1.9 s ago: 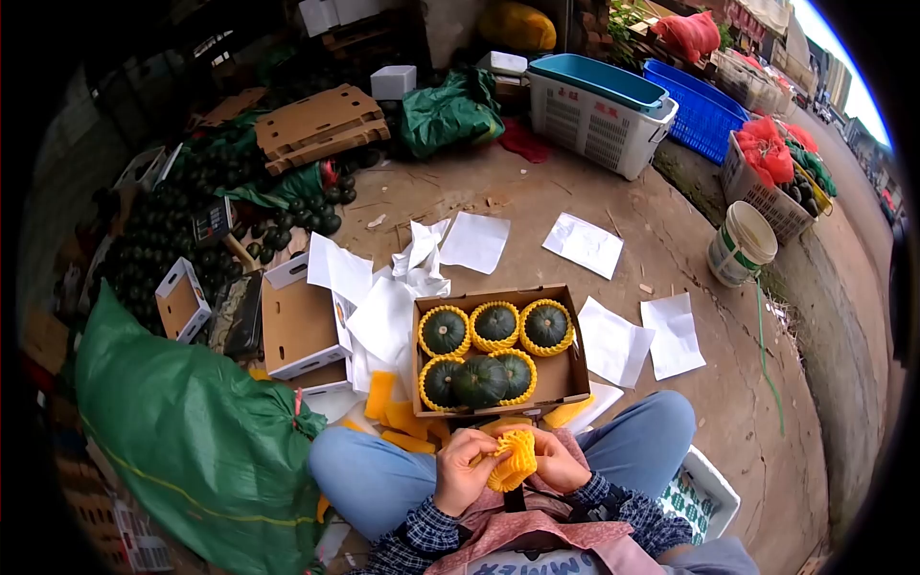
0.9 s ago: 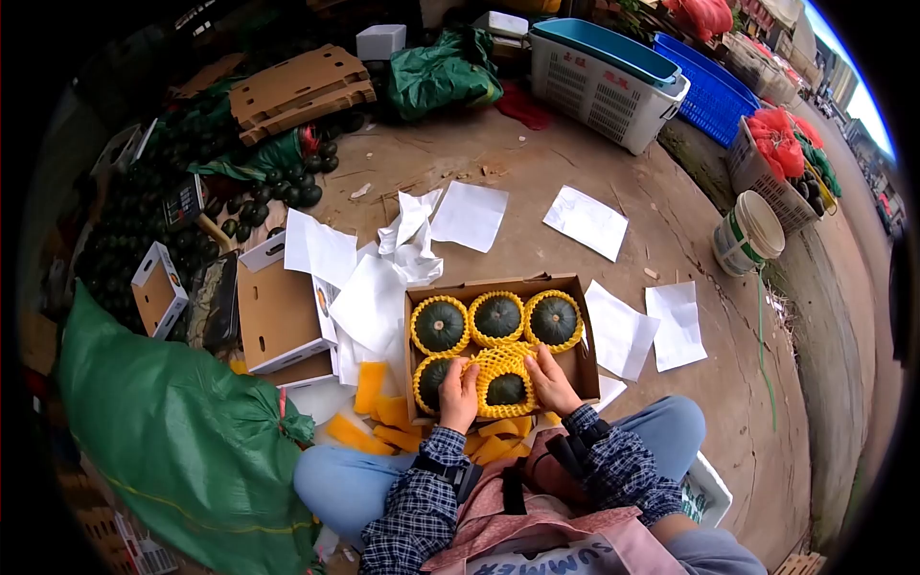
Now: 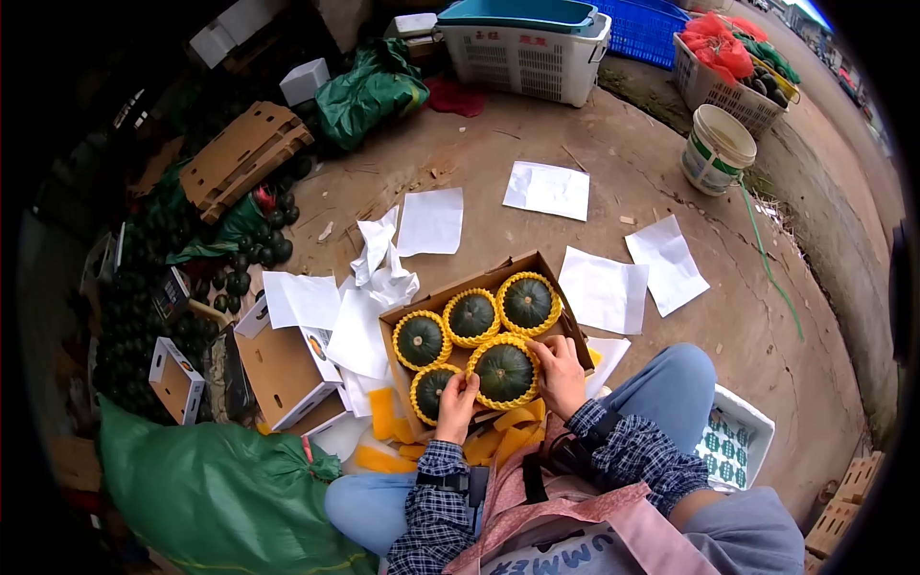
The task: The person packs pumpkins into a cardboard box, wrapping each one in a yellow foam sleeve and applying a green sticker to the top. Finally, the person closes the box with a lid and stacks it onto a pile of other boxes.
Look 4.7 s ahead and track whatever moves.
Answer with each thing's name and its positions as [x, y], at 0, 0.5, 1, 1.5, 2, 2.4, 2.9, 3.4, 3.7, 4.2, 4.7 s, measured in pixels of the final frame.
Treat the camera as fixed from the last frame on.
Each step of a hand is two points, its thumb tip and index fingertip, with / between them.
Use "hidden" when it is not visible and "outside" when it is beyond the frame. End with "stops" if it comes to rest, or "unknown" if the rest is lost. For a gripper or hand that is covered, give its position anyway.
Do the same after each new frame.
yellow foam net sleeve: [503, 342] [502, 356] [529, 376] [529, 382] [516, 375] [514, 361] [451, 366] stops
dark green pumpkin: [505, 372] [516, 368] [548, 351] [544, 359] [541, 360] [538, 355] [546, 350] stops
sheet of green stickers: hidden hidden hidden hidden hidden hidden [709, 445] [709, 445] [712, 446] [698, 378] [495, 425]
left hand: [473, 371]/[468, 363] [534, 401]/[484, 342] [534, 376]/[516, 337] [512, 388]/[506, 354] [520, 386]/[511, 349] [516, 378]/[504, 348] [551, 374]/[540, 332] [594, 373]/[588, 340] [655, 420]/[625, 380] [690, 468]/[687, 379] [437, 438]/[440, 416]
right hand: [538, 361]/[529, 339] [527, 375]/[542, 329] [551, 373]/[529, 321] [537, 381]/[522, 332] [536, 386]/[515, 328] [533, 378]/[521, 318] [753, 347]/[758, 326] [686, 476]/[709, 433] [700, 472]/[708, 463] [712, 405]/[701, 411] [453, 416]/[423, 386]

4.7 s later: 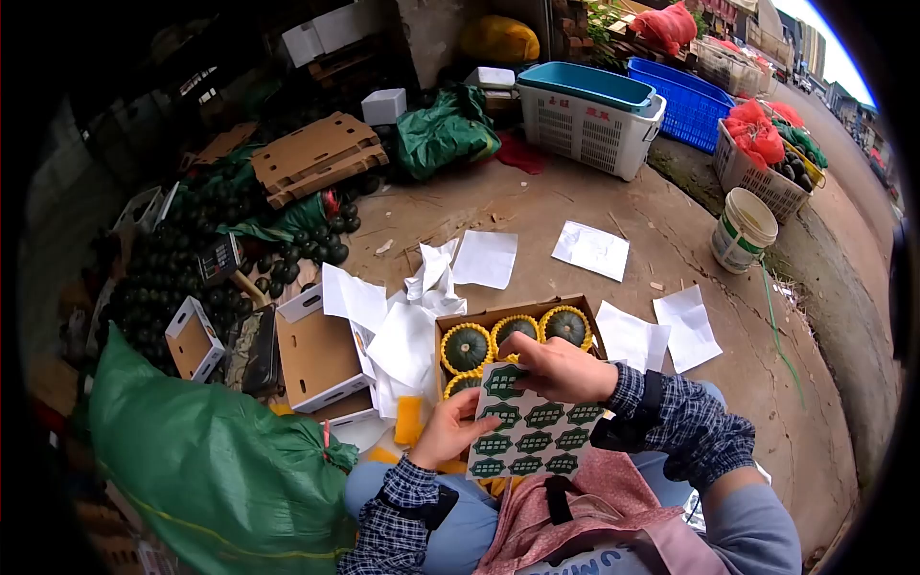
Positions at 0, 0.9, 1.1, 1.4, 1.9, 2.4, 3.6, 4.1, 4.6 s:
sheet of green stickers: [532, 424] [535, 467] [526, 459] [502, 447] [503, 442] [495, 445] [521, 484] [514, 478] [516, 473]
green label sticker: [503, 379] [469, 394] stops
green label sticker: hidden hidden hidden hidden hidden [511, 448] hidden hidden [526, 381]
left hand: [494, 410]/[498, 393] [470, 453]/[469, 451] [463, 428]/[461, 424] [466, 417]/[468, 408] [467, 400]/[467, 390] [473, 400]/[468, 398] [490, 436]/[488, 429] [477, 424]/[474, 419] [479, 423]/[478, 420]
right hand: [521, 382]/[506, 349] [473, 384]/[462, 356] [471, 385]/[461, 360] [470, 385]/[459, 357] [512, 423]/[485, 407] [529, 445]/[510, 435] [480, 376]/[475, 358] [475, 380]/[472, 360] [529, 479]/[522, 419]

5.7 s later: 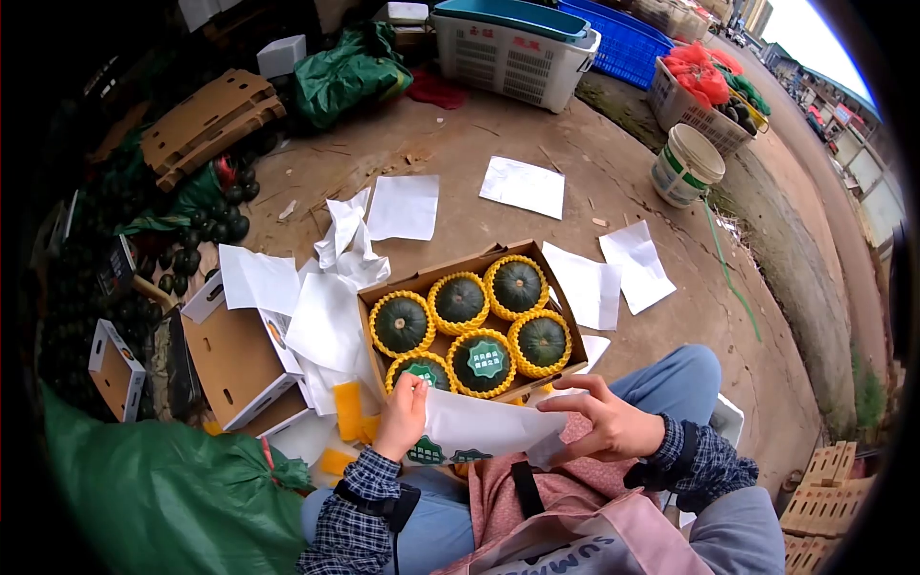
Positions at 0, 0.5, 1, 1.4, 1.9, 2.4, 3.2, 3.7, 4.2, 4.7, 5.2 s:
sheet of green stickers: [484, 427] [495, 435] [495, 415] [485, 406] [479, 383] [474, 405] [479, 395] [470, 406] [458, 403] [471, 395] [443, 418]
green label sticker: [545, 448] [544, 342] [538, 342] [545, 339] stops
green label sticker: hidden hidden hidden hidden [535, 361] [522, 361] [520, 282] stops
green label sticker: hidden hidden hidden hidden [485, 370] [474, 361] [483, 359] [472, 305] [455, 299] stops
green label sticker: hidden hidden hidden hidden [434, 381] [423, 366] [431, 364] [413, 369] [426, 366] [402, 321] [397, 319]
left hand: [426, 380]/[422, 381] [453, 392]/[448, 389] [472, 389]/[472, 379] [474, 359]/[469, 355] [400, 346]/[400, 333] [415, 361]/[426, 361] [422, 358]/[432, 360] [404, 363]/[416, 363] [411, 361]/[416, 366] [394, 365]/[404, 379] [384, 364]/[393, 375]
right hand: [575, 446]/[555, 448] [549, 332]/[531, 305] [537, 358]/[534, 339] [524, 389]/[515, 343] [531, 373]/[528, 339] [537, 357]/[525, 344] [505, 285]/[521, 264] [466, 298]/[460, 283] [431, 328]/[433, 293] [400, 308]/[391, 280] [389, 342]/[384, 317]

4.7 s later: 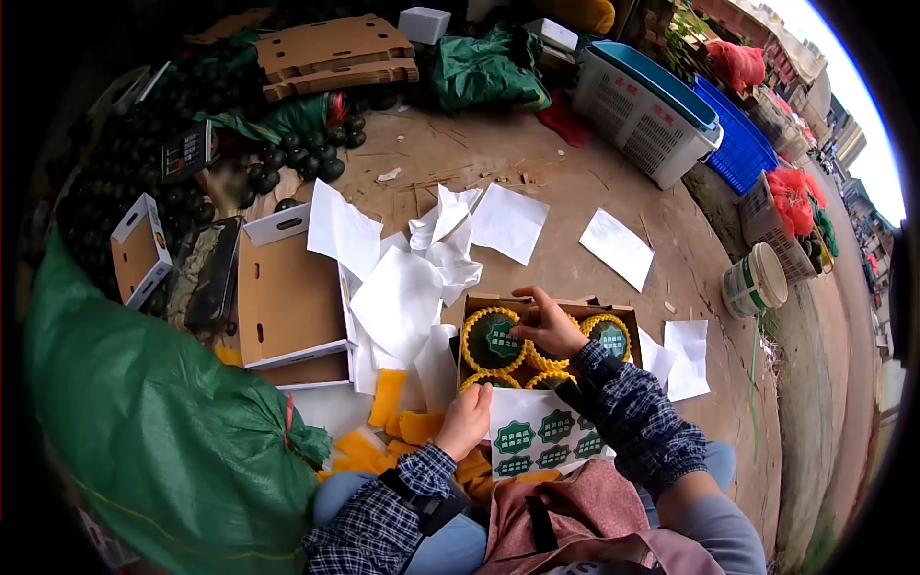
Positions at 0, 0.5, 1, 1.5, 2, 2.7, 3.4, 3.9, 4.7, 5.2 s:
brown cardboard tray box: [548, 364] [548, 364] [548, 364] [548, 364] [548, 364] [548, 364] [548, 364] [548, 364] [579, 327] [596, 306]
sheet of green stickers: [546, 433] [517, 446] [600, 493] [684, 530] stops
white printed box lid: [295, 292] [295, 292] [289, 297] [222, 287] [363, 186] [505, 284] [558, 357] [544, 359] [534, 361] [545, 367]
left hand: [487, 381]/[486, 396] [482, 377]/[479, 389] [342, 353]/[333, 338] [58, 436]/[64, 384] [177, 280]/[219, 244] [380, 287]/[404, 278] [500, 271]/[508, 287] [488, 268]/[487, 280] [470, 283]/[468, 287] [561, 340]/[549, 335]
right hand: [512, 329]/[513, 298] [486, 355]/[489, 329] [626, 489]/[622, 472] [695, 529]/[702, 534] [700, 397]/[735, 349] [714, 332]/[672, 307] [679, 405]/[649, 413] [659, 413]/[629, 419] [638, 358]/[653, 348] [633, 360]/[645, 348]

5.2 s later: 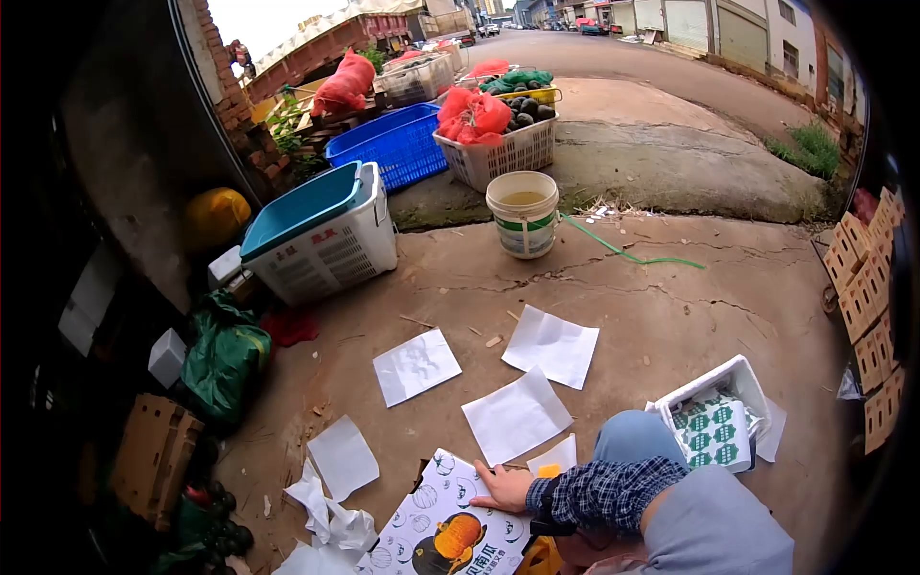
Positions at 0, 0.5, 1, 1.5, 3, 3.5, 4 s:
brown cardboard tray box: [425, 469] [415, 485] hidden hidden hidden hidden hidden
white printed box lid: [453, 535] [450, 542] [433, 547] hidden hidden hidden hidden
left hand: [423, 536]/[422, 529] outside outside unknown
right hand: [470, 497]/[480, 458] [506, 487]/[527, 472] [436, 570]/[426, 558] unknown

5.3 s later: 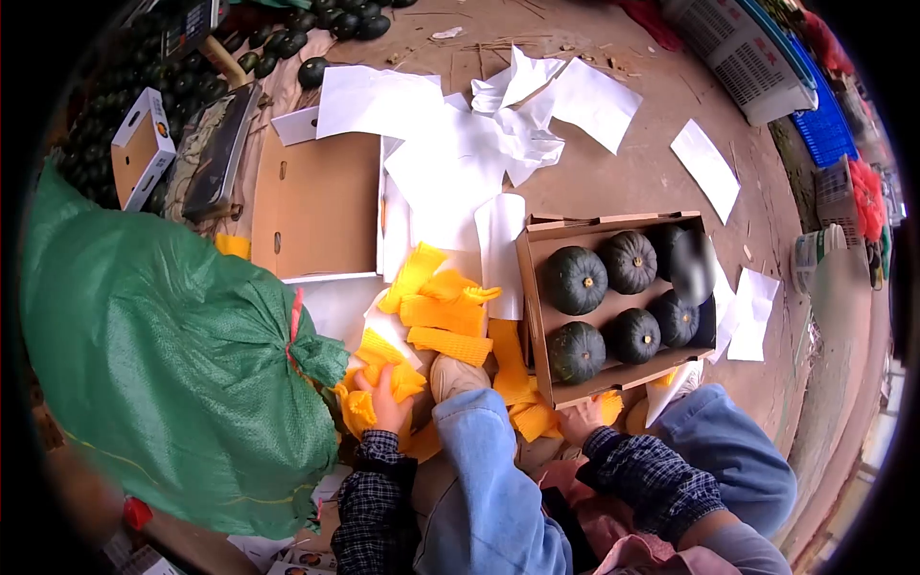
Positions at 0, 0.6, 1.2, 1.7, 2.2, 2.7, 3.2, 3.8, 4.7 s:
bunch of yellow foam sleeves: [377, 391] [458, 298] [469, 341] stops
bunch of yellow foam sleeves: [561, 417] [607, 424] [631, 404] stops
yellow foam net sleeve: hidden hidden hidden hidden hidden hidden hidden [416, 352] [494, 390]
dark green pumpkin: [627, 262] [627, 262] [627, 262] [627, 262] [636, 257] [648, 253] stops
dark green pumpkin: [673, 318] [673, 318] [673, 318] [673, 318] [673, 318] [673, 318] [673, 318] [679, 321] [714, 318]
left hand: [409, 394]/[389, 360] [496, 321]/[468, 261] [544, 319]/[527, 315] [593, 361]/[594, 323] [592, 308]/[603, 269] [572, 239]/[584, 227] [495, 358]/[490, 322] [406, 372]/[396, 356] [459, 396]/[449, 387]
right hand: [563, 413]/[561, 400] [600, 439]/[595, 418] [629, 384]/[630, 380] [622, 354]/[639, 310] [651, 302]/[653, 264] [675, 260]/[686, 232] [689, 270]/[692, 256] [659, 345]/[688, 298] [528, 436]/[535, 369]

